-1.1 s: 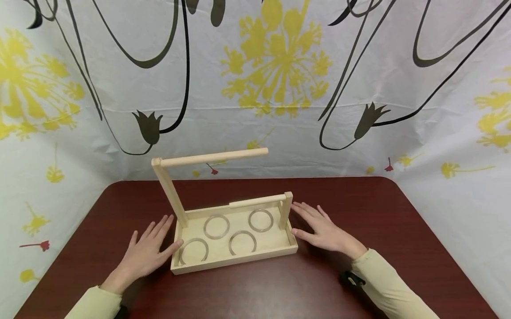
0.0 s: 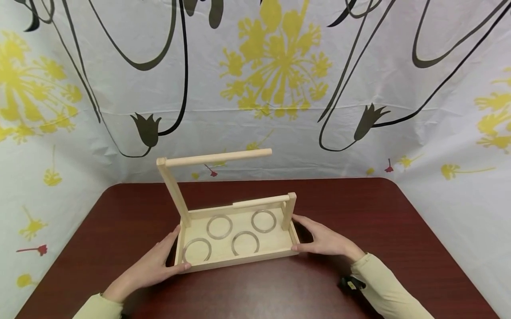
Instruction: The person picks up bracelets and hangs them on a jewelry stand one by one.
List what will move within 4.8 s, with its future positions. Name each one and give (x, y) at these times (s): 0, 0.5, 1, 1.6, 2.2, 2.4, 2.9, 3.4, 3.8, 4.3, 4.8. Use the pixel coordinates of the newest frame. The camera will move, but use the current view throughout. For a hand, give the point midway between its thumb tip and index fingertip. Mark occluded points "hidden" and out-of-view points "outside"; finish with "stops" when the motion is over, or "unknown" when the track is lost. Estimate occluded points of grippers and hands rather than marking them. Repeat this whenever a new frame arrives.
wooden jewelry stand: (238, 229) (250, 224) (263, 220) (269, 217) stops
left hand: (190, 243) (203, 234) (217, 229) (223, 225) (223, 223) (223, 223) (224, 223) stops
right hand: (296, 230) (307, 229) (321, 230) (325, 227) unknown

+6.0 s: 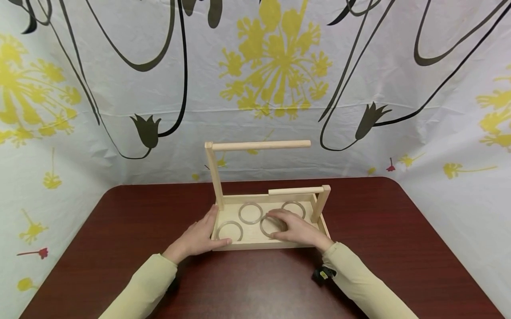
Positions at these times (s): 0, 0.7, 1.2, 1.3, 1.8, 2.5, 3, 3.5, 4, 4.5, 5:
translucent pale pink bangle: (272, 226) (272, 225) (271, 226) (271, 226) (272, 223) (271, 226) (270, 228) (270, 227) (274, 216) (281, 205) (288, 197)
right hand: (272, 225) (274, 225) (272, 225) (272, 224) (272, 222) (271, 226) (270, 228) (269, 226) (273, 216) (281, 206) (288, 197)

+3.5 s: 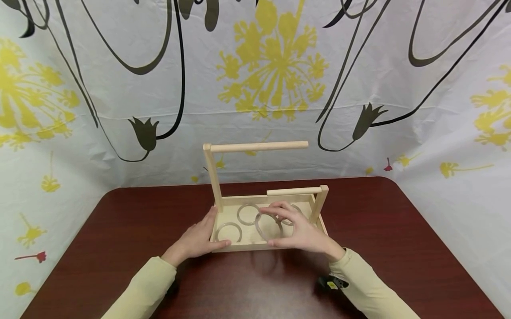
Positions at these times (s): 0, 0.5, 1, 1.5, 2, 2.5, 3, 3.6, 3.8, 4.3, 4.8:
translucent pale pink bangle: (269, 228) (272, 217) (279, 206) (286, 197) (298, 186) (309, 177) (315, 170) (316, 159) (315, 155) (308, 149) (299, 150)
right hand: (268, 227) (271, 217) (280, 207) (286, 198) (298, 186) (310, 175) (315, 169) (317, 157) (317, 153) (309, 147) (300, 147)

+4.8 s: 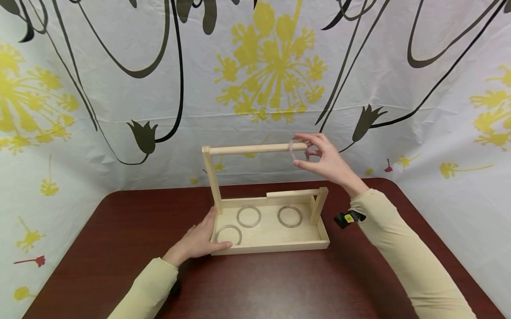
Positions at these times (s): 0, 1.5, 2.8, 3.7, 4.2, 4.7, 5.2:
translucent pale pink bangle: (299, 152) (280, 152) (250, 155) (234, 158) stops
right hand: (299, 149) (280, 150) (252, 153) (237, 156) stops

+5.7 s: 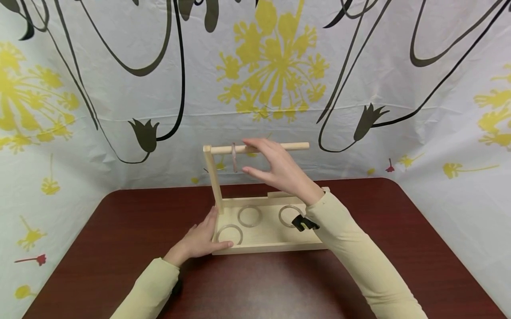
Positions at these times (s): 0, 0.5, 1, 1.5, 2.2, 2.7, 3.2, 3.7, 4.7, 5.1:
right hand: (248, 155) (259, 163) (258, 176) (254, 190) (249, 204) (245, 211) (245, 214) (244, 220) (232, 233) (235, 232)

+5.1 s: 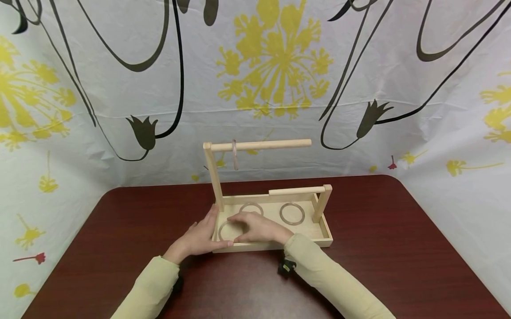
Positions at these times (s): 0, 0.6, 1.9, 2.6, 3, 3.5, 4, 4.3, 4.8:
translucent pale pink bangle: (232, 231) (231, 230) (237, 224) (240, 222) (238, 219) (237, 217) (237, 214) (238, 210) (247, 206)
right hand: (236, 231) (233, 230) (239, 223) (240, 221) (238, 219) (237, 217) (236, 213) (239, 211) (248, 206)

